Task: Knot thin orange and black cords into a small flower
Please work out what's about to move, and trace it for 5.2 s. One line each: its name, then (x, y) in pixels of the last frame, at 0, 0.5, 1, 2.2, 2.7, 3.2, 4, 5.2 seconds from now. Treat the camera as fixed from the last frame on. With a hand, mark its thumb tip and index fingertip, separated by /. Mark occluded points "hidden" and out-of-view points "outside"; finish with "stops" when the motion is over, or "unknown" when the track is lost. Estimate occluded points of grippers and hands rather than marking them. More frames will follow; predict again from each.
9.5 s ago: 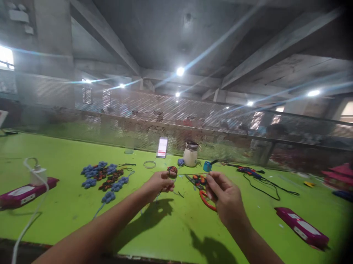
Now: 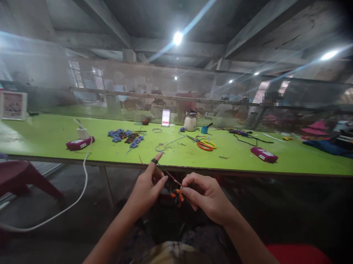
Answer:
orange and black cord flower: (178, 196) (174, 198) (178, 188) (175, 190) stops
green-handled crochet hook: hidden (177, 183) (184, 183) (187, 185) (189, 187) (191, 190) (192, 193) (191, 187)
left hand: (166, 174)/(166, 160) (163, 170)/(168, 161) (183, 188)/(171, 157) (179, 189)/(166, 159) (179, 192)/(169, 162) (179, 190)/(170, 166) (178, 188)/(174, 168) (178, 191)/(170, 163)
right hand: (181, 188)/(183, 193) (176, 187)/(179, 191) (182, 188)/(178, 183) (185, 187)/(178, 176) (186, 188)/(180, 177) (188, 189)/(182, 180) (194, 197)/(184, 190) (190, 189)/(182, 181)

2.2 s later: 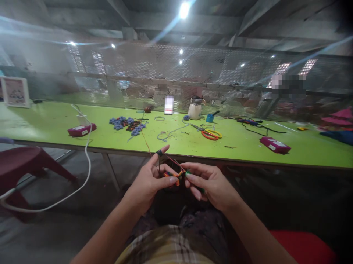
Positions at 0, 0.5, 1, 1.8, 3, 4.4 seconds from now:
orange and black cord flower: (175, 180) (177, 179) (176, 179) (174, 181) (177, 181) (181, 120)
green-handled crochet hook: (188, 175) (190, 177) (192, 180) (194, 182) (193, 176) (188, 116)
left hand: (179, 179)/(167, 148) (179, 182)/(170, 151) (179, 179)/(172, 155) (179, 178)/(175, 157) (178, 181)/(171, 152) (182, 117)/(178, 111)
right hand: (186, 176)/(179, 166) (187, 178)/(181, 167) (189, 179)/(183, 169) (195, 187)/(185, 180) (191, 179)/(184, 170) (186, 115)/(183, 113)

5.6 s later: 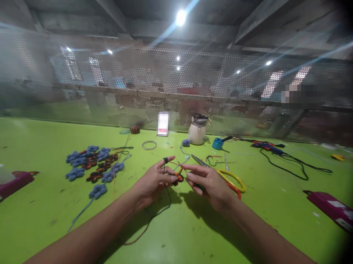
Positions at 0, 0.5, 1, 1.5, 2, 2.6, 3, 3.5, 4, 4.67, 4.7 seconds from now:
left hand: (179, 178)/(175, 157) (181, 178)/(175, 153) (178, 175)/(173, 151) (178, 176)/(170, 148) (178, 178)/(170, 148) (181, 179)/(174, 150) (178, 178)/(173, 154) (179, 178)/(174, 155) (179, 179)/(175, 157) (179, 180)/(177, 159) (179, 181)/(177, 159)
right hand: (187, 174)/(181, 166) (184, 176)/(179, 168) (187, 175)/(181, 166) (186, 175)/(180, 166) (186, 174)/(180, 166) (185, 175)/(180, 166) (186, 175)/(180, 165) (186, 175)/(180, 166) (189, 178)/(181, 171) (190, 180)/(181, 175) (190, 180)/(181, 175)

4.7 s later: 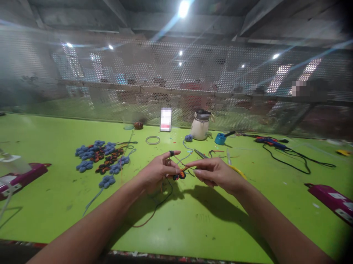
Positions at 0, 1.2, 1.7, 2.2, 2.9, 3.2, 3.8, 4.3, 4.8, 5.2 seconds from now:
orange and black cord flower: (180, 175) (180, 175) (179, 176) (179, 175) (179, 168) (175, 168) (178, 170) (178, 173) (181, 166) (181, 167)
green-handled crochet hook: (196, 173) (196, 170) (197, 174) (196, 174) (192, 167) (191, 169) (193, 167) (191, 170) (192, 166) (198, 164)
left hand: (182, 172)/(181, 153) (181, 172)/(181, 152) (183, 172)/(182, 154) (184, 174)/(184, 152) (182, 165)/(177, 146) (178, 163)/(178, 148) (181, 168)/(181, 148) (183, 172)/(175, 140) (186, 162)/(175, 141) (184, 163)/(177, 143)
right hand: (193, 172)/(185, 167) (195, 172)/(185, 166) (199, 176)/(186, 174) (197, 175)/(182, 172) (190, 169)/(183, 164) (195, 171)/(182, 166) (191, 169)/(184, 162) (188, 172)/(183, 167) (190, 164)/(186, 160) (196, 166)/(191, 159)

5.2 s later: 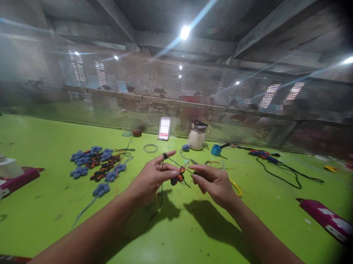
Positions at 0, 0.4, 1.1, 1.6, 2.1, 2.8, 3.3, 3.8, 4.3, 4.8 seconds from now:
orange and black cord flower: (178, 177) (178, 178) (177, 179) (180, 182) (181, 184) (179, 185) (181, 184) (180, 181) (178, 183) (178, 186)
green-handled crochet hook: (195, 174) (197, 174) (196, 176) (190, 175) (190, 181) (191, 184) (192, 183) (192, 175) (195, 180) (197, 185)
left hand: (181, 173)/(175, 153) (182, 173)/(175, 151) (181, 174)/(177, 155) (184, 177)/(181, 155) (185, 182)/(178, 153) (183, 181)/(180, 159) (184, 180)/(190, 164) (181, 177)/(184, 165) (181, 179)/(185, 169) (183, 182)/(186, 173)
right hand: (193, 176)/(188, 169) (196, 177)/(189, 173) (196, 181)/(190, 177) (189, 177)/(186, 174) (188, 180)/(182, 168) (186, 177)/(181, 172) (186, 177)/(181, 168) (191, 177)/(185, 169) (194, 182)/(184, 178) (197, 184)/(184, 182)

